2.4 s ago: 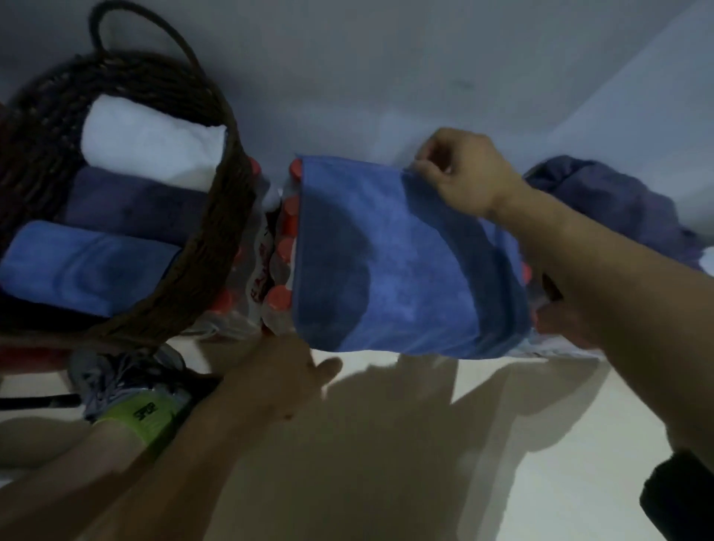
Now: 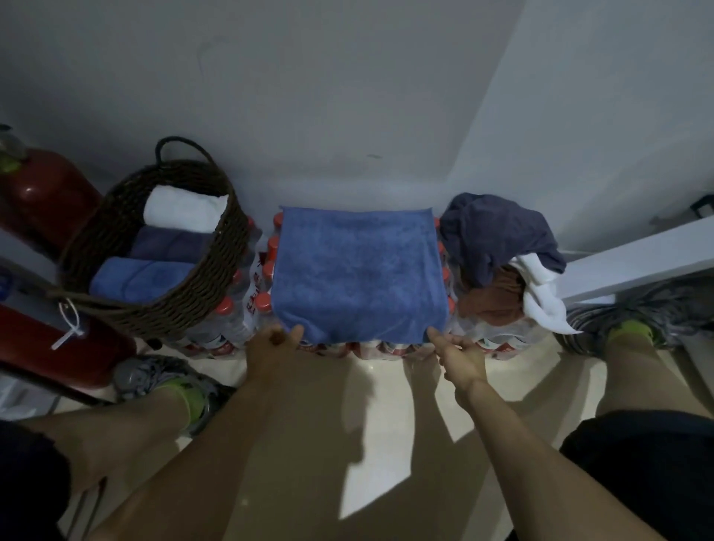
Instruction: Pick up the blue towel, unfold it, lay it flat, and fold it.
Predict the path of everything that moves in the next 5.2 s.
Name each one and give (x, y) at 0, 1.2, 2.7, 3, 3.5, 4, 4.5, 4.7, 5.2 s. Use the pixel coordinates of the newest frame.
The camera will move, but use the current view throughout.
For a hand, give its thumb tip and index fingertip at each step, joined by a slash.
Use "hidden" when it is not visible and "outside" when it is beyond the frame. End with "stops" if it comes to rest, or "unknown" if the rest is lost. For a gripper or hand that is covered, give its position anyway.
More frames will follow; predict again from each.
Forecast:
blue towel: (358, 276) (362, 290) (360, 297) (355, 292) (355, 289) (358, 290) (362, 287) (359, 280) (362, 285)
left hand: (301, 327)/(296, 342) (274, 320)/(274, 326) (274, 268)/(274, 270) (272, 255)/(273, 259) (280, 246)/(273, 256) (294, 276)/(276, 270) (299, 271)/(297, 269) (281, 253)/(276, 272) (279, 255)/(284, 249)
right hand: (428, 331)/(436, 342) (445, 343)/(475, 360) (440, 290)/(444, 276) (437, 266)/(435, 253) (429, 261)/(434, 251) (424, 270)/(454, 261) (431, 273)/(435, 276) (437, 255)/(436, 266) (440, 261)/(445, 271)

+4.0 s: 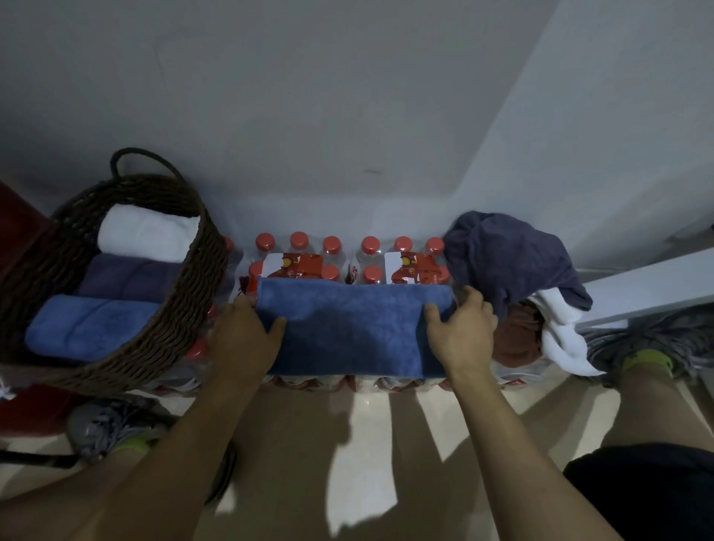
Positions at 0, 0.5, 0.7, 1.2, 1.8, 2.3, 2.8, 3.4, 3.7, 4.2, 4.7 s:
blue towel: (355, 328) (360, 327) (356, 319) (360, 325) (364, 326) (343, 324) (316, 300) (310, 294) (303, 308) (374, 358) (406, 315)
left hand: (280, 312)/(259, 305) (286, 311)/(284, 307) (265, 289)/(258, 311) (262, 293)/(267, 285) (326, 309)/(312, 284) (297, 281)/(301, 268) (258, 312)/(263, 330) (298, 340)/(268, 357) (280, 308)/(277, 304) (348, 314)/(370, 302) (365, 270)/(364, 247)
right hand: (430, 304)/(464, 293) (438, 309)/(443, 312) (446, 289)/(444, 300) (448, 294)/(454, 304) (449, 296)/(456, 321) (379, 287)/(379, 281) (290, 304)/(286, 310) (299, 324)/(278, 306) (310, 300)/(302, 242) (414, 365)/(417, 351) (444, 276)/(454, 269)

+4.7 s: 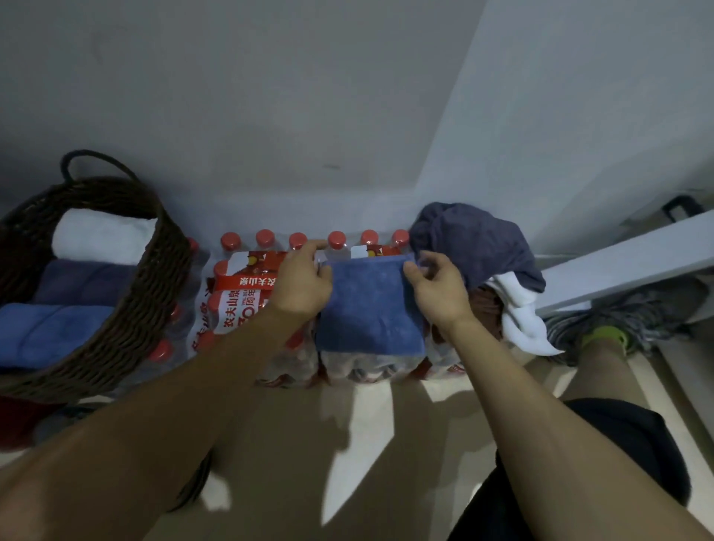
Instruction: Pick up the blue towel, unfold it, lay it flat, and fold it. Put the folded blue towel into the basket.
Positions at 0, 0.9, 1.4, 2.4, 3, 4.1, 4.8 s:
blue towel: (370, 306) (367, 306) (370, 315) (381, 312) (398, 329) (8, 299) (6, 326)
left hand: (327, 263)/(326, 240) (346, 327)/(350, 314) (354, 316)/(335, 308) (353, 281)/(336, 299) (416, 325)/(399, 295) outside outside/(8, 294)
right hand: (404, 265)/(416, 258) (401, 357)/(384, 316) (398, 307)/(404, 297) (413, 311)/(425, 315) (378, 379)/(399, 267) (27, 274)/(54, 275) (25, 330)/(26, 299)

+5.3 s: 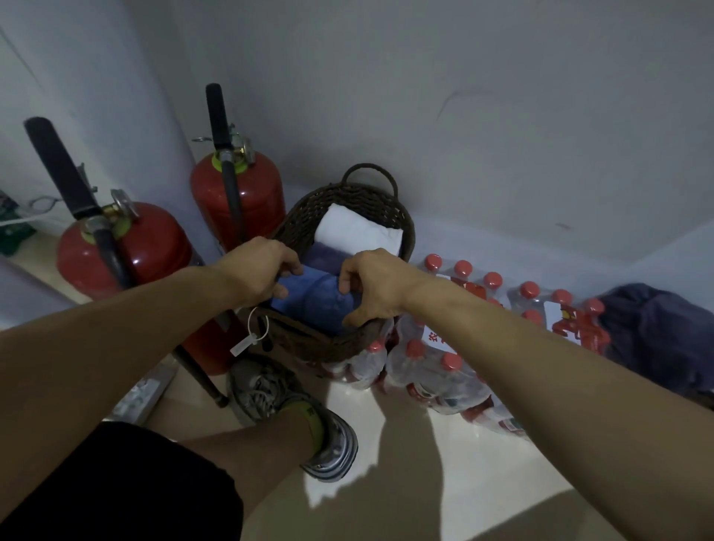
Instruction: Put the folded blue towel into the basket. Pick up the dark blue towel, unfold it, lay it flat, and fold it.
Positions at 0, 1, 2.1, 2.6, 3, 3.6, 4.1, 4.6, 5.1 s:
blue towel: (315, 297) (392, 306) stops
dark purple-blue towel: (658, 332) (658, 332) (646, 318) (532, 322) (584, 315) (577, 343) (525, 312) (555, 304) (587, 284)
left hand: (285, 293)/(299, 267) (561, 342)/(547, 346) outside (702, 286)/(663, 278) outside/(697, 264) (708, 210)/(675, 201) (615, 203)/(610, 215) (673, 245)/(640, 247) (567, 234)/(546, 252)
right hand: (343, 322)/(344, 290) (666, 364)/(670, 366) outside (671, 332)/(659, 318) outside (692, 216)/(678, 226) (664, 206)/(656, 210) outside/(700, 212) outside

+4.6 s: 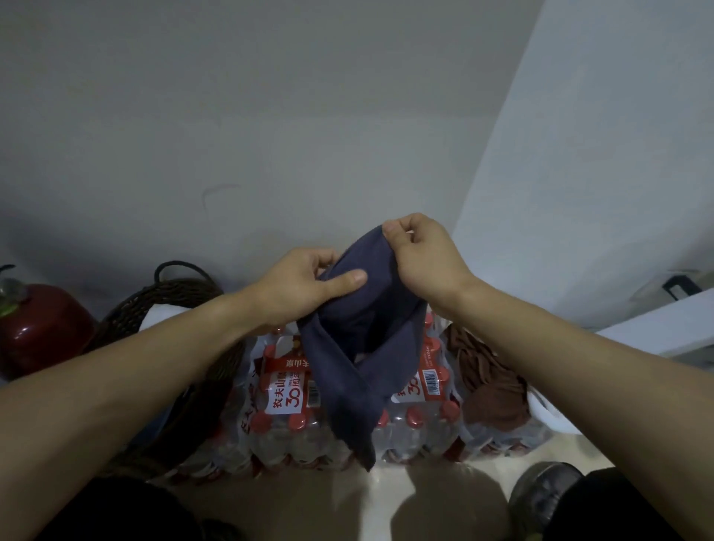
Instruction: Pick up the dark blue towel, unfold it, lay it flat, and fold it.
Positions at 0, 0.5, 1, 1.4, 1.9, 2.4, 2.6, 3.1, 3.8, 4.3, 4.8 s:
dark purple-blue towel: (364, 335) (395, 306) (380, 339) (385, 336) (367, 343) (380, 347) (394, 334) (376, 376) (363, 401) (342, 409) (339, 404)
left hand: (361, 275)/(356, 280) (310, 284)/(301, 303) (348, 256)/(351, 248) (367, 314)/(359, 247) (351, 240)/(361, 252) (354, 350)/(345, 339) (347, 321)/(353, 323) (340, 377)/(332, 359) (345, 347)/(340, 351) (327, 346)/(316, 364) (308, 338)/(294, 351)
right hand: (388, 217)/(384, 241) (452, 222)/(451, 234) (350, 320)/(349, 253) (370, 260)/(378, 274) (348, 283)/(350, 267) (395, 256)/(394, 289) (422, 225)/(426, 272) (404, 372)/(415, 359) (373, 422)/(373, 398) (382, 405)/(389, 384) (396, 340)/(403, 336)

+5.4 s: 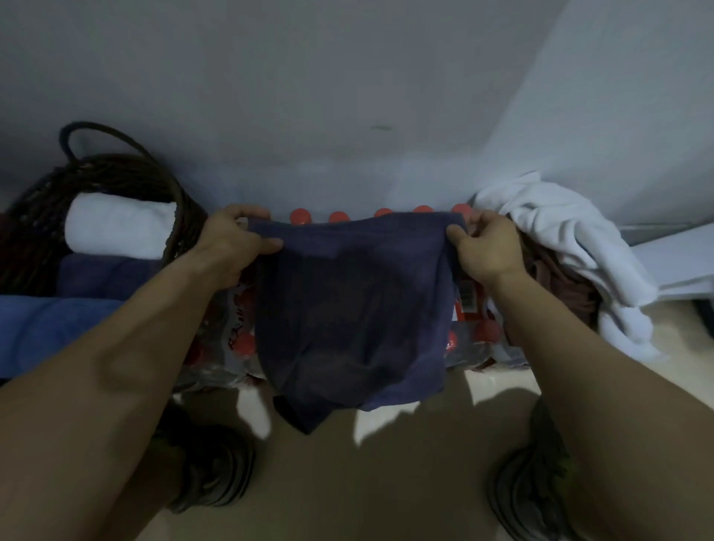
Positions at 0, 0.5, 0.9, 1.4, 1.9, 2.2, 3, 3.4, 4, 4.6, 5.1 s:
dark purple-blue towel: (354, 312) (352, 299) (352, 289) (363, 304) (359, 306) (358, 306) (368, 303) (364, 290) (371, 292) (373, 291) (370, 304)
left hand: (282, 242)/(270, 219) (260, 195)/(259, 186) (269, 202)/(256, 201) (254, 305)/(246, 299) (278, 365)/(274, 379) (274, 369)/(273, 379) (241, 304)/(238, 312) (258, 330)/(249, 329) (291, 369)/(284, 380) (326, 348)/(333, 351) (353, 398)/(335, 384)
right hand: (450, 226)/(460, 234) (450, 219)/(462, 237) (443, 220)/(452, 216) (473, 285)/(492, 277) (430, 343)/(449, 364) (422, 344)/(425, 372) (486, 329)/(513, 333) (442, 328)/(438, 306) (402, 356)/(398, 321) (350, 388)/(364, 385) (357, 372)/(365, 386)

